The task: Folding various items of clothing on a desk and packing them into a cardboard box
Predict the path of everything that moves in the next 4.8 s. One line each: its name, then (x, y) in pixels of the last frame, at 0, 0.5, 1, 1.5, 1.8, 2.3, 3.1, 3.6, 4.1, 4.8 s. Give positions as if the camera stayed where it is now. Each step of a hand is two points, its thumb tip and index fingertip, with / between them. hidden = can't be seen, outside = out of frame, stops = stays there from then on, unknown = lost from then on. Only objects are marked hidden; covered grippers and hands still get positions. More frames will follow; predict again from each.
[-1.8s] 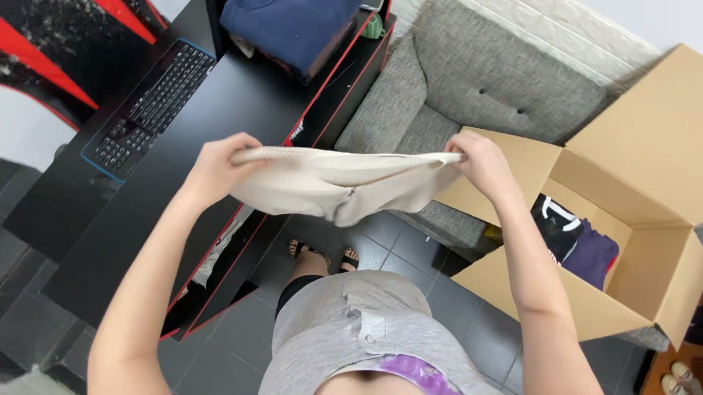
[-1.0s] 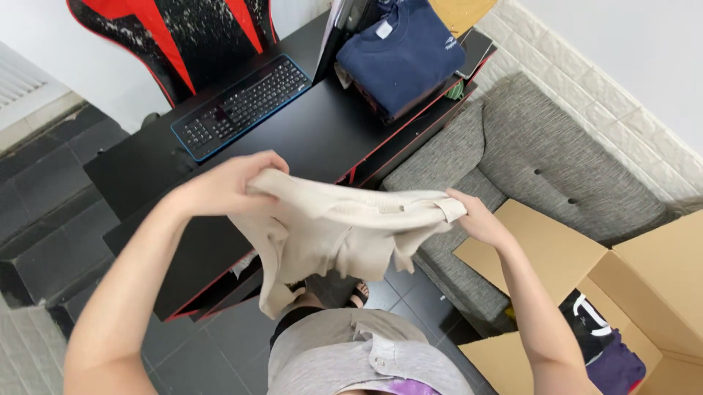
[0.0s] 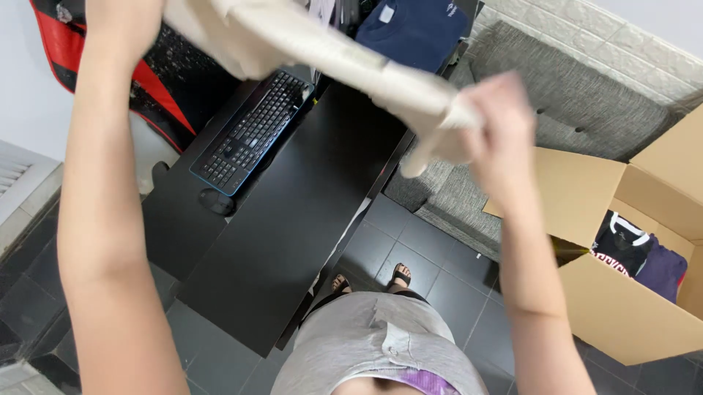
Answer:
cream ribbed cardigan: (324, 55) (303, 178) (307, 196) (309, 190) (307, 193) (311, 188) (309, 189) (307, 187) (309, 190) (311, 200)
right hand: (458, 119)/(457, 103) (316, 282)/(316, 275) (318, 248)/(318, 242) (339, 99)/(344, 89) (333, 97)/(341, 93) (330, 88)/(336, 82) (330, 111)/(324, 92) (345, 130)/(336, 111) (395, 127)/(395, 117) (404, 160)/(408, 153)

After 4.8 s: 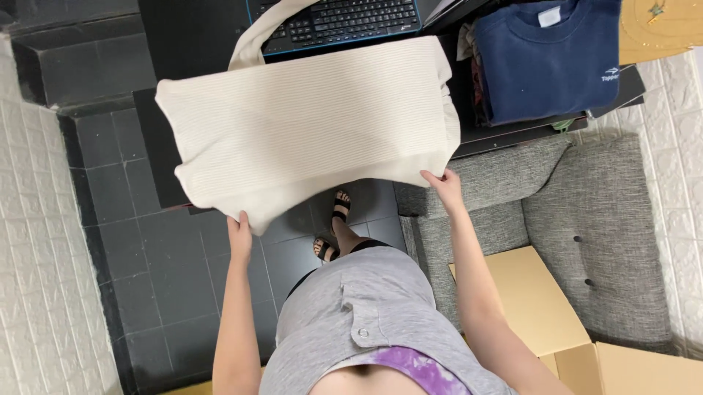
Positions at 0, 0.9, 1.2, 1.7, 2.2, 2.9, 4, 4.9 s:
cream ribbed cardigan: (311, 126) (314, 140) (312, 128) (308, 113) (311, 110) (309, 120) (308, 112) (316, 112)
left hand: (243, 209)/(234, 205) (227, 232)/(229, 225) (202, 207)/(199, 206) (194, 148)/(186, 154) (220, 200)/(207, 205) (240, 187)/(239, 180) (213, 150)/(219, 151) (253, 175)/(247, 167)
right hand: (417, 170)/(427, 168) (462, 184)/(467, 173) (470, 155)/(464, 149) (449, 106)/(446, 102) (400, 145)/(401, 134) (294, 224)/(291, 212) (436, 101)/(434, 94) (414, 143)/(405, 131)

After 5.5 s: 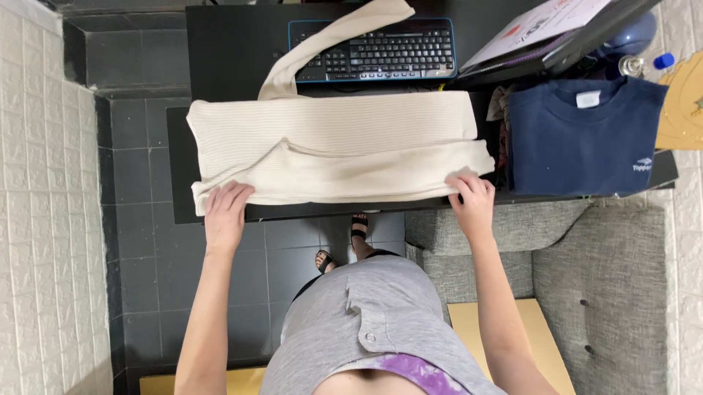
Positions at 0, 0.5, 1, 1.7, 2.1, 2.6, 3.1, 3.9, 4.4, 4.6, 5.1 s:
cream ribbed cardigan: (338, 150) (336, 152) (344, 151) (333, 154) (324, 130) (318, 140) (330, 157) (337, 158) (331, 159) stops
left hand: (250, 199)/(254, 186) (256, 196)/(247, 186) (255, 82)/(251, 74) (259, 37)/(260, 53) (249, 20)/(244, 9) (224, 37)/(214, 20) (233, 120)/(229, 117) (251, 149)/(251, 144) (235, 167)/(235, 163) (221, 147)/(220, 151) (262, 167)/(258, 148)
right hand: (453, 194)/(446, 181) (441, 187)/(445, 177) (408, 144)/(407, 142) (393, 118)/(391, 113) (308, 74)/(312, 39) (398, 83)/(402, 70) (447, 146)/(439, 137) (258, 94)/(257, 108) (299, 64)/(306, 62) (343, 75)/(356, 85) (375, 167)/(386, 140)

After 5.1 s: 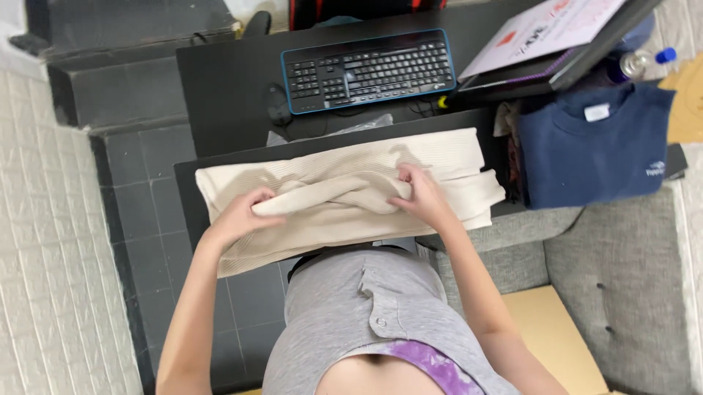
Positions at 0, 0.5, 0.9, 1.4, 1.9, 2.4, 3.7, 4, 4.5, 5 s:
cream ribbed cardigan: (346, 197) (344, 197) (351, 190) (349, 194) (348, 192) (347, 193) (336, 190) (341, 180) (320, 194) (315, 192)
left hand: (283, 223)/(275, 201) (258, 194)/(260, 188) (265, 181)/(265, 169) (269, 175)/(268, 165) (297, 195)/(291, 183) (279, 195)/(279, 190) (362, 218)/(364, 187) (370, 205)/(372, 179) (373, 155)/(384, 165) (355, 173)/(352, 166)
right hand: (391, 201)/(399, 173) (442, 172)/(435, 160) (456, 177)/(462, 168) (472, 137)/(472, 130) (421, 166)/(427, 151) (423, 174)/(425, 169) (440, 162)/(457, 166) (457, 151)/(467, 149) (366, 190)/(374, 157) (351, 206)/(357, 173)

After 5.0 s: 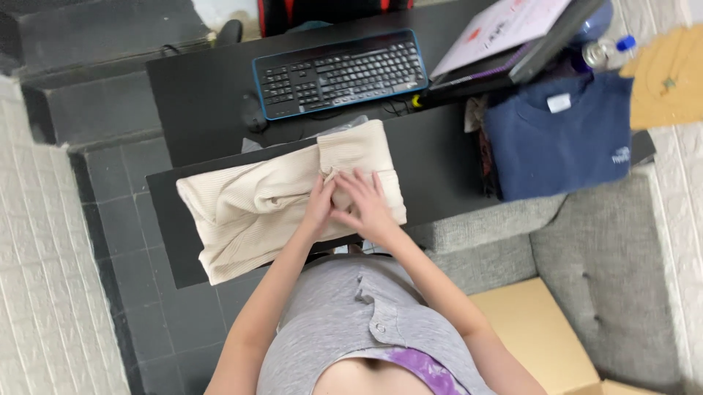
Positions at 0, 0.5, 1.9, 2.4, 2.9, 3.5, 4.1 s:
cream ribbed cardigan: (294, 200) (291, 203) (344, 180) (343, 178) (378, 178) (377, 185) (539, 184)
left hand: (335, 179)/(332, 171) (243, 251)/(225, 247) (368, 222)/(373, 200) (356, 170)/(366, 161) (354, 170)/(354, 156) (368, 172)/(347, 161) (506, 204)/(489, 172)
right hand: (329, 213)/(334, 179) (279, 230)/(266, 210) (378, 114)/(369, 124) (363, 210)/(358, 194) (415, 194)/(404, 189) (404, 190)/(416, 192) (600, 193)/(607, 193)

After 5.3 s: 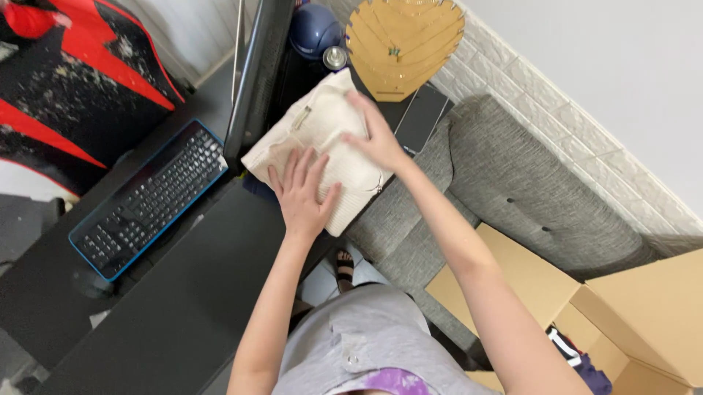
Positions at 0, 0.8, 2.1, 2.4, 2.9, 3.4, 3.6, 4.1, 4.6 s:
cream ribbed cardigan: (324, 151) (322, 165) (324, 291) (399, 386) outside outside outside outside outside
stack of folded clothes with navy sweatshirt: (258, 184) (271, 208) (376, 377) outside outside outside outside outside outside
left hand: (338, 184)/(322, 158) (297, 186)/(283, 201) (270, 271)/(281, 269) (371, 385)/(360, 358) outside outside outside outside outside
right hand: (337, 135)/(345, 97) (343, 142)/(358, 133) (374, 351)/(372, 315) outside outside outside outside outside outside

